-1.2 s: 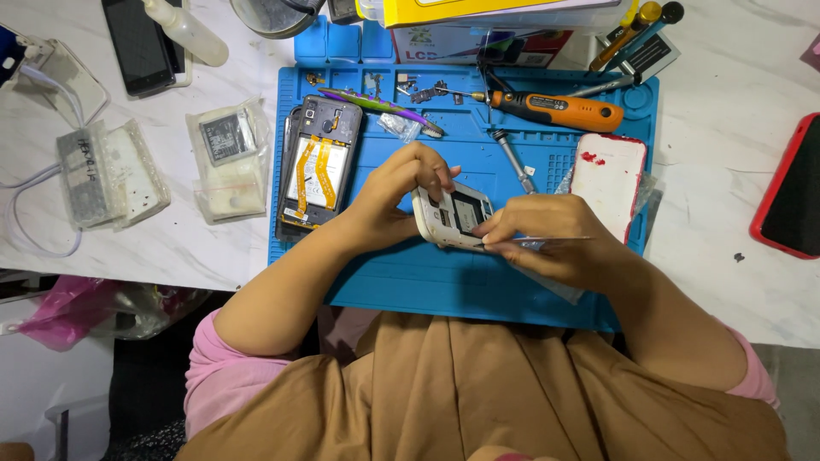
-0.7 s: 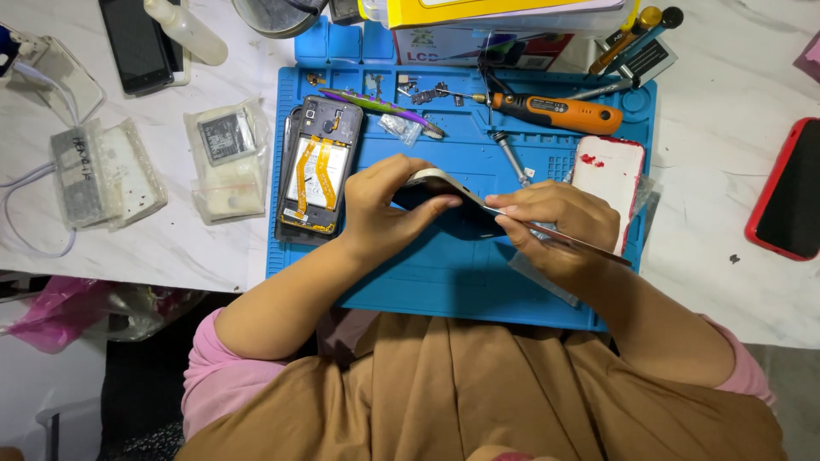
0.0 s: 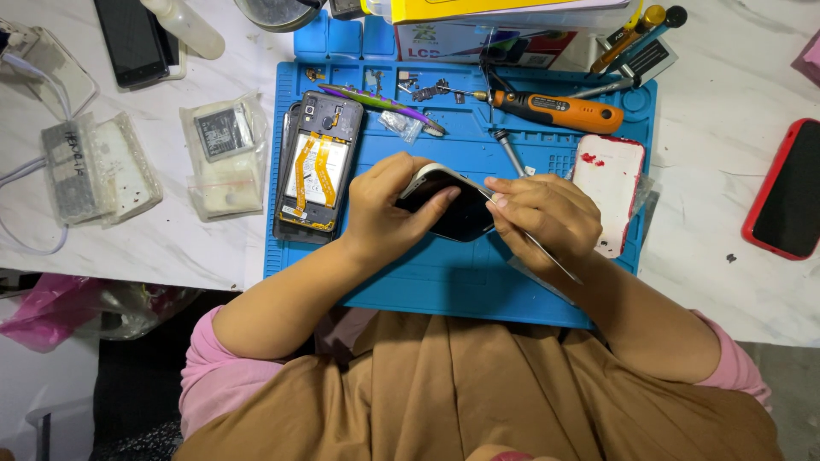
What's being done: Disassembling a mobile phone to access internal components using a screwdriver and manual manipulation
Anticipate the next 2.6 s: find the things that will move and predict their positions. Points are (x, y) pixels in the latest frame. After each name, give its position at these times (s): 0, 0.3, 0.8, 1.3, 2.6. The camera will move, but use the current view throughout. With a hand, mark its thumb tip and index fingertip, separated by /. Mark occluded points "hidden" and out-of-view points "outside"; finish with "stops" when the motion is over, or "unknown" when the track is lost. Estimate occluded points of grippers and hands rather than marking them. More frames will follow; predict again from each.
white smartphone with black screen: (448, 202) (446, 203) (449, 206) (465, 215) (460, 210)
thin metal pry tool: (537, 243) (506, 248) (494, 258) (562, 186) (566, 199)
left hand: (456, 183)/(440, 173) (445, 182)/(442, 178) (420, 191)/(440, 186) (426, 207)/(445, 201) (433, 192)/(428, 190)
right hand: (488, 203)/(489, 208) (481, 210)/(482, 215) (477, 210)/(474, 214) (495, 201)/(505, 203) (498, 197)/(504, 200)

